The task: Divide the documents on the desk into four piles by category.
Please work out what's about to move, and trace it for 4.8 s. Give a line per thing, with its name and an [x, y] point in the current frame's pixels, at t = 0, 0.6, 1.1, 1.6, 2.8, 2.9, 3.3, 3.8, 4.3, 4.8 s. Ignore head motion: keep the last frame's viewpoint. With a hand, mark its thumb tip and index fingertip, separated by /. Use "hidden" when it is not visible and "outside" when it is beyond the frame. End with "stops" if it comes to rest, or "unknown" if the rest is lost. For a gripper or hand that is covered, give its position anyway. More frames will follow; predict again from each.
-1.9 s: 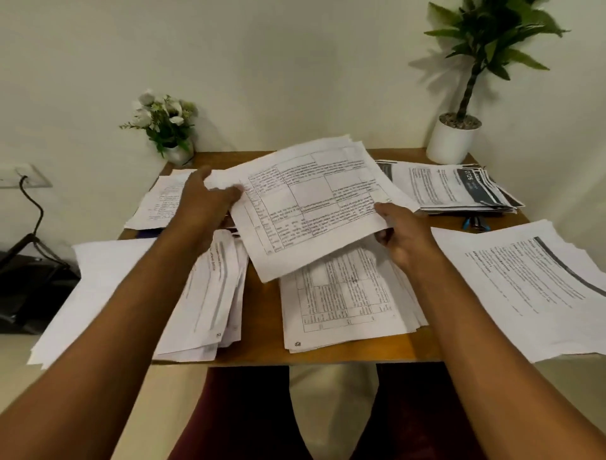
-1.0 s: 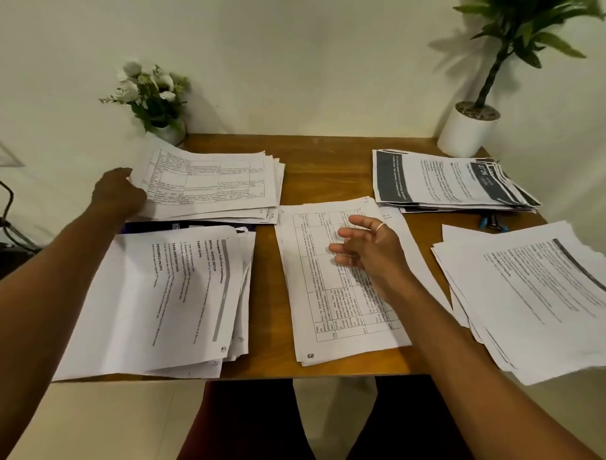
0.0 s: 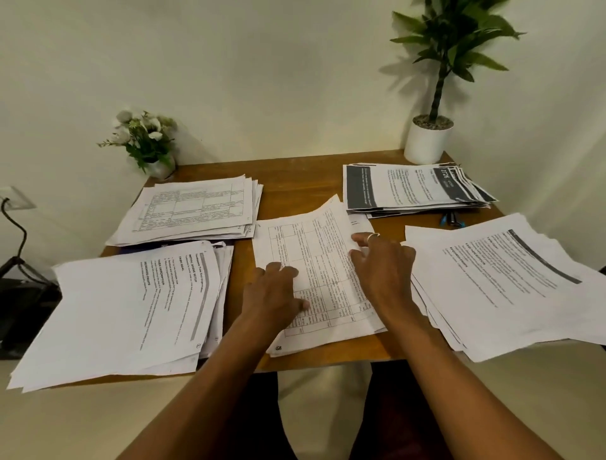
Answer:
sheet with printed table: [317, 270] [344, 247] [334, 258] [293, 214] [181, 213] stops
sheet with dense printed table: hidden [322, 282] [322, 282] [322, 282] [322, 282] [322, 282] [332, 271] [353, 241] [379, 241] [357, 233]
left hand: [312, 302]/[296, 270] [299, 272]/[281, 254] [265, 254]/[267, 256] [233, 223]/[235, 212] [225, 211]/[223, 191] [261, 242]/[260, 227] [312, 303]/[292, 275] [308, 279]/[288, 256] [321, 285]/[315, 274] [322, 284]/[311, 262]
right hand: [349, 246]/[357, 233] [379, 252]/[376, 234] [379, 230]/[382, 220] [344, 236]/[354, 218] [321, 265]/[359, 234] [323, 264]/[363, 232] [347, 248]/[362, 226] [390, 241]/[388, 235] [418, 251]/[419, 243] [391, 248]/[395, 240]

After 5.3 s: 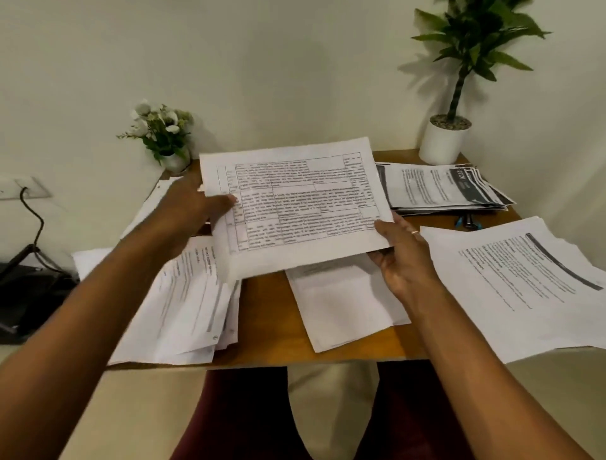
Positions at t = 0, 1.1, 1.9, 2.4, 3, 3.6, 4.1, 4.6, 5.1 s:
sheet with dense printed table: [295, 204] [194, 209] stops
text sheet with gray header: [341, 294] [341, 294] [341, 294] [332, 271] [331, 271] [334, 271] [350, 232] [282, 260] [155, 303]
left hand: [232, 197]/[228, 174] [146, 197]/[123, 172] [326, 282]/[299, 259] [305, 277]/[285, 257] [297, 280]/[286, 259] [296, 282]/[285, 262] [312, 263]/[291, 250] [209, 258]/[232, 238] [124, 256]/[139, 260]
right hand: [371, 224]/[377, 210] [347, 264]/[366, 245] [347, 264]/[385, 234] [359, 257]/[374, 245] [366, 254]/[381, 236] [373, 248]/[382, 250] [401, 217]/[406, 219] [365, 213]/[374, 191] [243, 271]/[245, 252]

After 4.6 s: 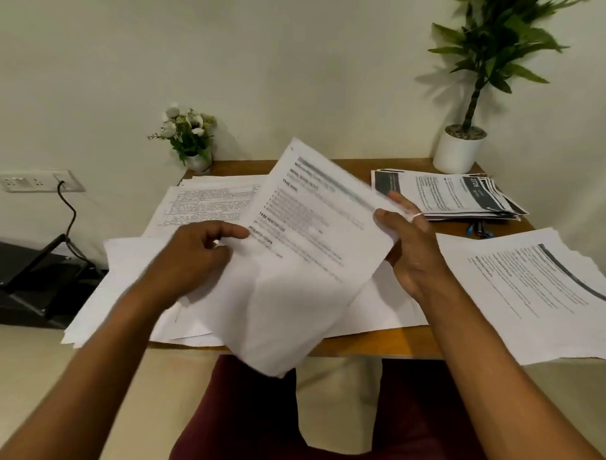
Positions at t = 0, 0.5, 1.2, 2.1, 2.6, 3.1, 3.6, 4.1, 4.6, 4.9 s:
text sheet with gray header: [294, 256] [174, 290] [162, 285] [162, 285] [162, 285] [162, 285] [162, 285] [162, 285] hidden hidden
text sheet with gray header: [374, 304] [374, 304] [374, 304] [357, 249] [432, 254] [473, 277] [384, 273] [229, 293] [169, 288] [171, 288]
left hand: [227, 248]/[249, 230] [150, 244]/[163, 248] [247, 253]/[252, 248] [313, 271]/[286, 245] [358, 254]/[358, 238] [400, 264]/[391, 241] [322, 257]/[323, 238] [181, 248]/[195, 233] [143, 230]/[159, 227] [148, 240]/[156, 218]
right hand: [374, 214]/[384, 193] [257, 262]/[259, 246] [351, 269]/[370, 253] [375, 253]/[378, 235] [466, 256]/[500, 230] [525, 277]/[549, 246] [440, 255]/[463, 236] [319, 282]/[322, 248] [244, 308]/[238, 291] [290, 287]/[285, 276]

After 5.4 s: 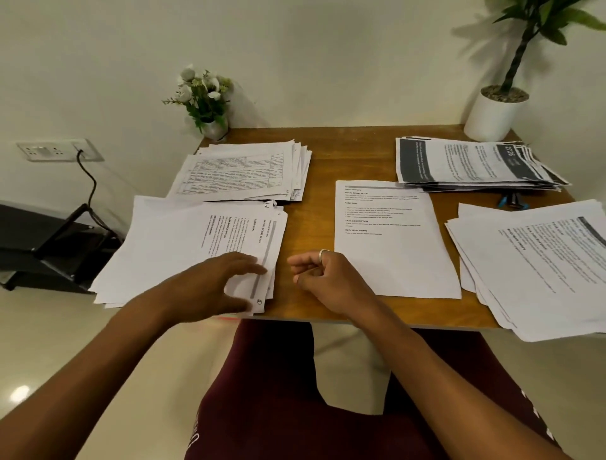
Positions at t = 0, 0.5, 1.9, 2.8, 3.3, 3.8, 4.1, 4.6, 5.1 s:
text sheet with gray header: [189, 251] [178, 251] [178, 251] [179, 247] [177, 246] [171, 249] [206, 233] stops
text sheet with gray header: [391, 237] [391, 237] [391, 237] [391, 237] [391, 237] [391, 237] [391, 237] [379, 240] [328, 245]
left hand: [253, 304]/[266, 267] [244, 277]/[250, 263] [231, 289]/[239, 279] [225, 256]/[215, 269] [216, 249]/[208, 267] [242, 247]/[230, 260] [334, 249]/[312, 256] [361, 246]/[340, 223] [288, 223]/[299, 218]
right hand: [294, 273]/[288, 259] [276, 287]/[265, 267] [260, 287]/[260, 275] [254, 284]/[263, 267] [255, 284]/[265, 267] [264, 276]/[269, 262] [365, 240]/[376, 226] [380, 252]/[416, 213] [395, 206]/[401, 198]

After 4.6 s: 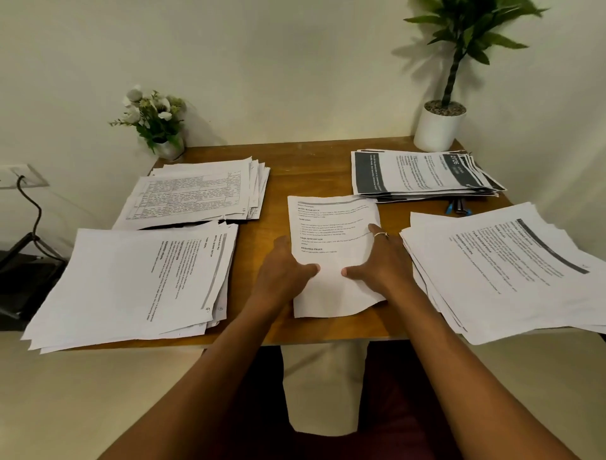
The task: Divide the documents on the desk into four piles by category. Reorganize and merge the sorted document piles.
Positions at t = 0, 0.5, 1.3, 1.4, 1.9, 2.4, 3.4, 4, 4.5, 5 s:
text sheet with gray header: [336, 254] [279, 266] [140, 287] [124, 288] [126, 289] [111, 290] [225, 286] [313, 249] [321, 261] [322, 274]
stack of gray-header documents: [134, 286] [134, 286] [134, 286] [134, 286] [134, 286] [119, 291] [224, 291] [316, 256] [323, 270] [325, 281]
left hand: [318, 263]/[297, 240] [234, 249]/[247, 241] [152, 253]/[157, 218] [191, 268]/[184, 233] [206, 282]/[195, 253] [178, 270]/[180, 248] [200, 240]/[208, 236] [276, 250]/[262, 220] [281, 257]/[273, 220] [280, 254]/[262, 219]
right hand: [338, 266]/[371, 225] [346, 221]/[353, 212] [210, 301]/[211, 290] [216, 298]/[216, 285] [221, 292]/[233, 266] [188, 281]/[195, 266] [305, 220]/[305, 203] [351, 228]/[360, 211] [362, 224]/[364, 223] [364, 227]/[361, 240]

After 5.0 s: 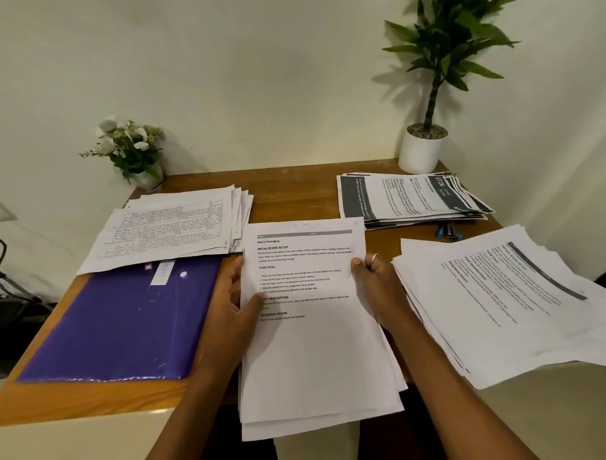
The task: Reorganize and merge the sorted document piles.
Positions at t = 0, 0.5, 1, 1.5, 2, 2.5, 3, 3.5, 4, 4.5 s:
text sheet with gray header: hidden hidden hidden [315, 328] [313, 321] [322, 333] [313, 340] [346, 306] [433, 292] [441, 296]
text sheet with gray header: [312, 313] [312, 314] [251, 324] [173, 354] [153, 358] stops
stack of gray-header documents: [315, 321] [314, 338] stops
left hand: [266, 293]/[245, 256] [270, 289]/[238, 255] [200, 261]/[198, 244] [144, 311]/[115, 275] [279, 307]/[265, 284] [258, 294]/[249, 315] [255, 295]/[242, 323] [254, 287]/[258, 313] [273, 309]/[265, 296] [274, 309]/[265, 295]
right hand: [355, 258]/[352, 271] [352, 256]/[346, 256] [306, 276]/[317, 245] [313, 301]/[353, 259] [343, 283]/[357, 260] [354, 281]/[355, 278] [346, 283]/[351, 279] [388, 248]/[386, 249] [453, 259]/[465, 234] [329, 280]/[344, 255]

